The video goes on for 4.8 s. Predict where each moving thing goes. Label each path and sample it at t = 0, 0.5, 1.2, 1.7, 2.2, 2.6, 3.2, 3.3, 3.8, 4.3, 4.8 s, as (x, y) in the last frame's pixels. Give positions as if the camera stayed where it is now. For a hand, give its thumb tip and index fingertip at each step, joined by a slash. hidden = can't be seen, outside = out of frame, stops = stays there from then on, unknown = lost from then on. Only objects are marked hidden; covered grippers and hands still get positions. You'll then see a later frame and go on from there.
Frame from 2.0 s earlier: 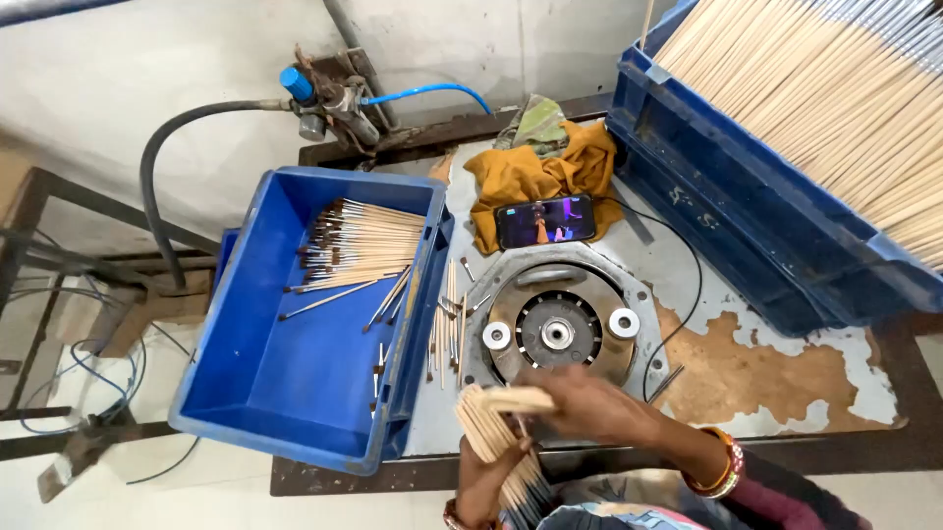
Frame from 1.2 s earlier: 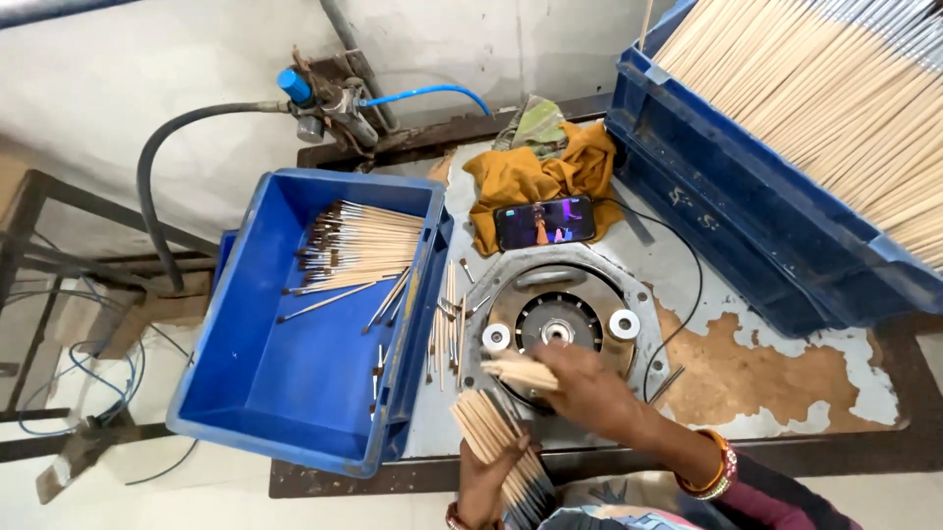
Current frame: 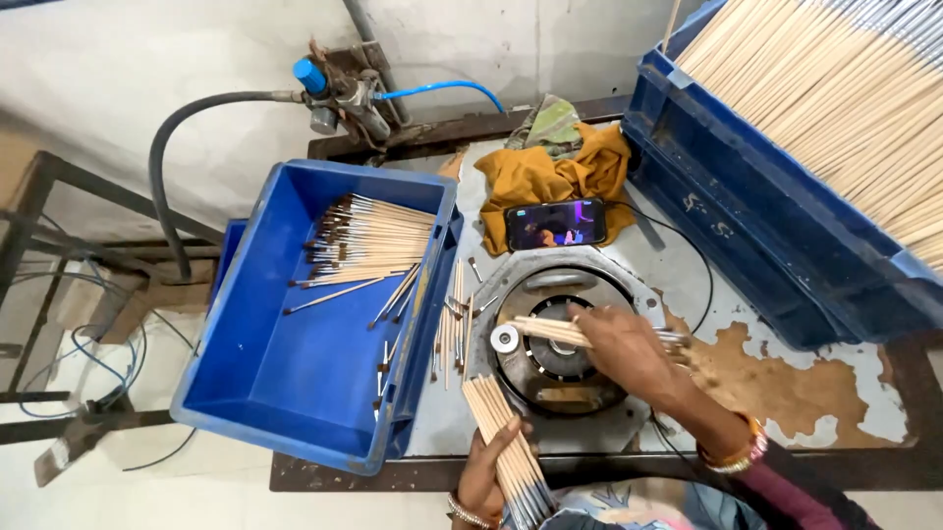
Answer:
large bunch of wooden paintbrushes: (507, 446) (505, 445) (522, 447) (523, 452) (522, 462) (501, 466) (503, 472) (500, 470) (494, 457) (495, 463) (498, 463)
small bunch of wooden paintbrushes: (594, 337) (583, 355) (589, 382) (582, 389) (575, 402) (575, 404) (598, 430) (596, 429) (632, 354) (894, 68) hidden
left hand: (512, 424)/(514, 418) (523, 438)/(515, 419) (548, 446)/(534, 422) (550, 453)/(538, 430) (548, 462)/(534, 439) (519, 450)/(507, 434) (511, 444)/(503, 426) stops
right hand: (594, 338)/(570, 306) (556, 357)/(567, 338) (560, 394)/(568, 395) (552, 400)/(544, 386) (542, 409)/(542, 392) (553, 405)/(548, 395) (574, 448)/(573, 437) (574, 446)/(572, 441) (647, 349)/(635, 349) (906, 86)/(870, 56) (809, 149)/(785, 135)

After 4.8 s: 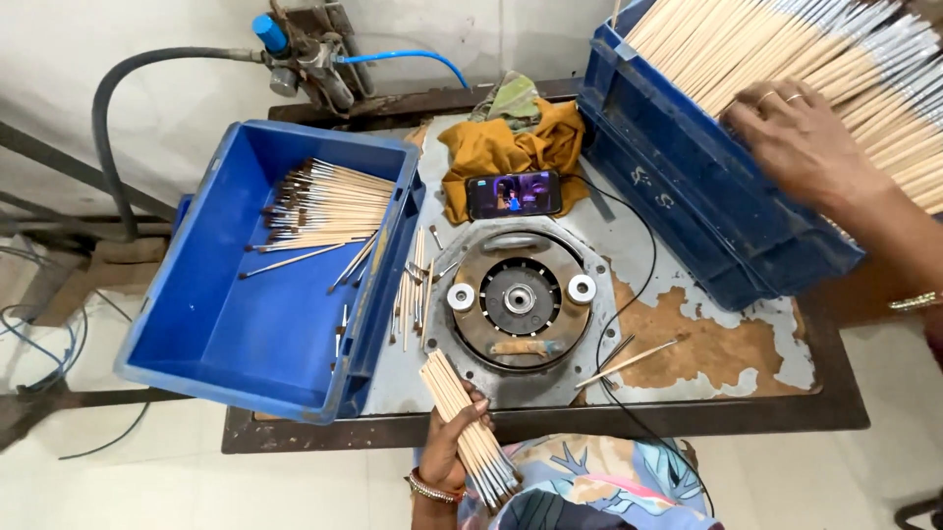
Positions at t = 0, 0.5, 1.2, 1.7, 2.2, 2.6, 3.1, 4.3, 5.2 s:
large bunch of wooden paintbrushes: (469, 425) (472, 426) (476, 420) (480, 411) (475, 406) (465, 399) (467, 408) (457, 399) (463, 396)
single wooden paintbrush: (632, 361) (632, 361) (647, 359) (495, 368) (510, 286) (529, 248) hidden hidden hidden
small bunch of wooden paintbrushes: hidden hidden hidden hidden hidden hidden (522, 286) (517, 311) (494, 363)
left hand: (481, 408)/(470, 389) (482, 406)/(471, 387) (481, 398)/(475, 383) (503, 407)/(497, 382) (481, 386)/(483, 378) (478, 382)/(472, 370) (464, 381)/(468, 377) (479, 390)/(471, 374) (488, 393)/(488, 373)
right hand: (755, 127)/(735, 115) (753, 144)/(740, 135) (660, 377)/(653, 363) (511, 370)/(504, 360) (544, 313)/(534, 287) (531, 278)/(525, 281) (534, 293)/(527, 274) (511, 327)/(506, 304) (502, 378)/(498, 363)

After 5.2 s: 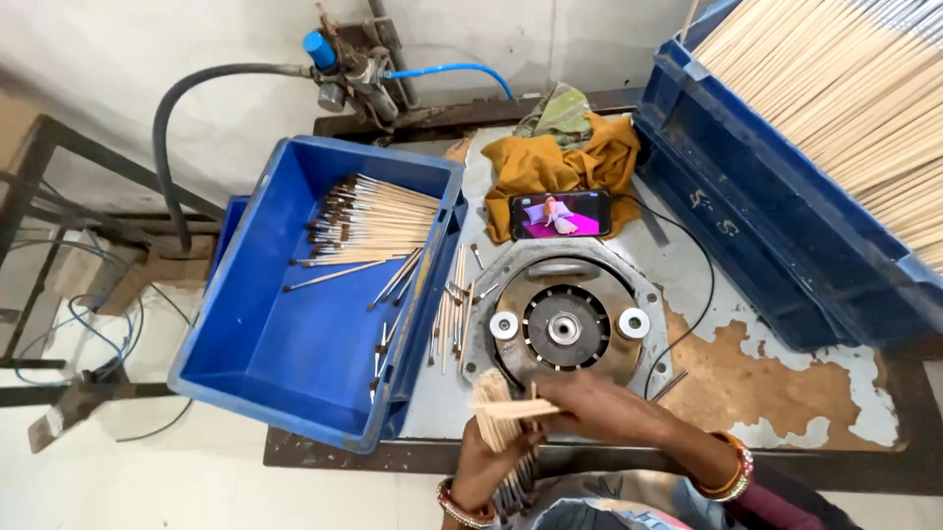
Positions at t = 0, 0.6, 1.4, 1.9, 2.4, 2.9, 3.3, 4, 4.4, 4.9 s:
small bunch of wooden paintbrushes: (538, 408) (563, 325) (562, 327) (572, 327) (556, 366) (569, 330) (537, 407) (558, 354) (575, 326) (546, 382)
left hand: (530, 436)/(529, 413) (510, 426)/(510, 413) (505, 425)/(507, 415) (514, 423)/(509, 413) (516, 431)/(507, 417) (494, 419)/(492, 408) (529, 437)/(522, 409) (522, 431)/(513, 410) (511, 417)/(514, 411) (528, 433)/(522, 413)
right hand: (545, 425)/(542, 408) (572, 332)/(562, 314) (577, 330)/(566, 319) (600, 333)/(580, 309) (547, 381)/(548, 362) (581, 333)/(570, 308) (545, 425)/(538, 405) (562, 374)/(555, 354) (595, 330)/(574, 305) (537, 398)/(537, 374)

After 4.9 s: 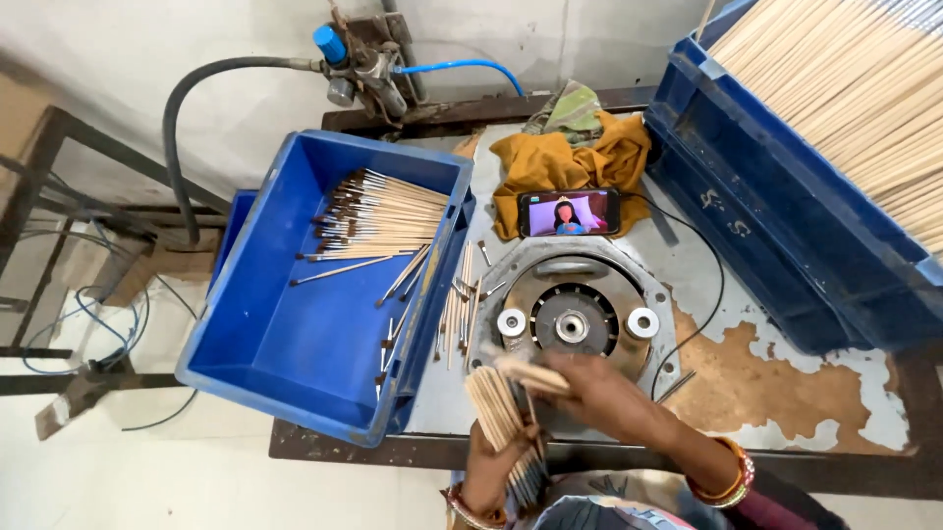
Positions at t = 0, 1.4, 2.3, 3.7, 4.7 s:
small bunch of wooden paintbrushes: (551, 381) (585, 341) (605, 337) (558, 393) (594, 371)
left hand: (531, 433)/(526, 414) (508, 429)/(510, 421) (518, 427)/(515, 417) (537, 441)/(531, 425) (526, 425)/(524, 413)
right hand: (542, 398)/(542, 374) (587, 342)/(571, 314) (618, 338)/(603, 318) (556, 406)/(542, 378) (575, 389)/(571, 362)

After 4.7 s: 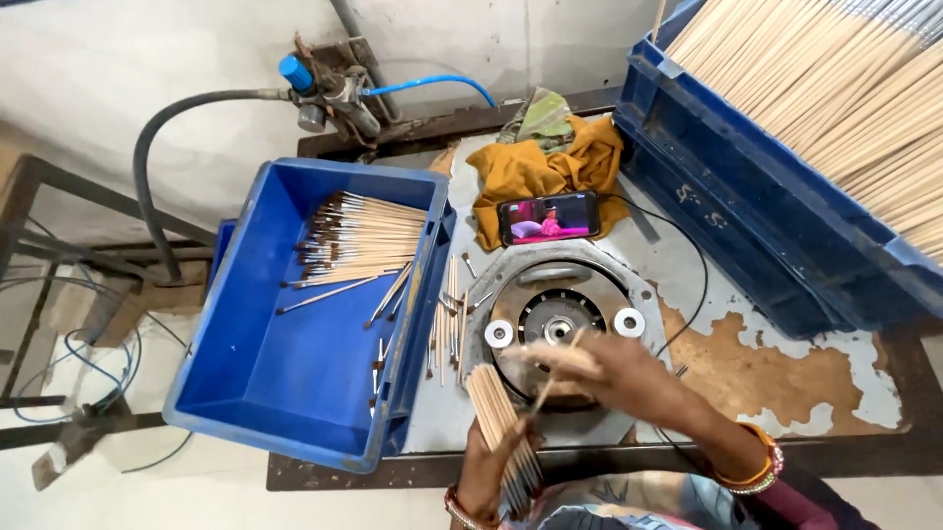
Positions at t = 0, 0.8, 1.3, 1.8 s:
small bunch of wooden paintbrushes: (581, 364) (589, 364) (585, 378) (581, 388)
left hand: (520, 423)/(518, 411) (540, 431)/(535, 416) (548, 437)/(535, 415) (532, 438)/(518, 419)
right hand: (563, 383)/(557, 357) (560, 373)/(567, 377) (553, 384)/(555, 380) (561, 390)/(551, 392)

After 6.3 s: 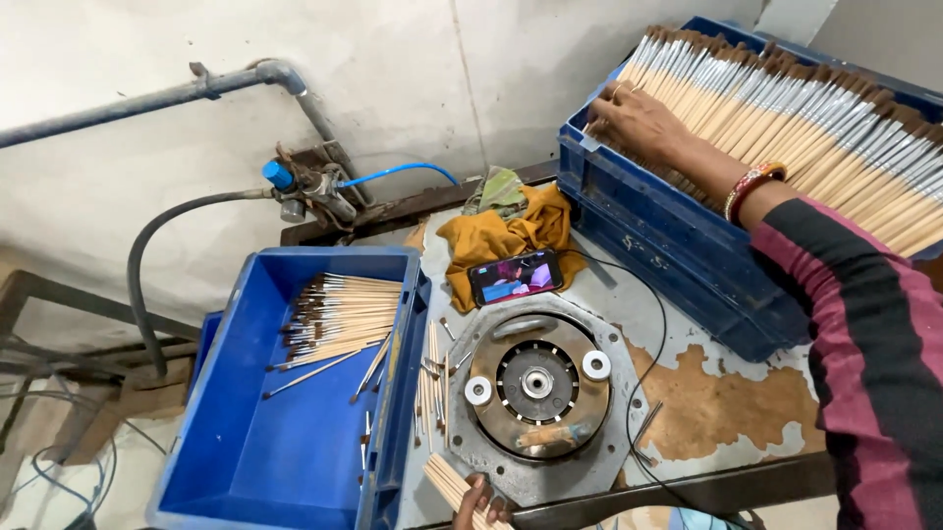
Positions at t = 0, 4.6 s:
large bunch of wooden paintbrushes: (469, 501) (260, 414)
left hand: (480, 484)/(480, 481) (261, 385)/(260, 389)

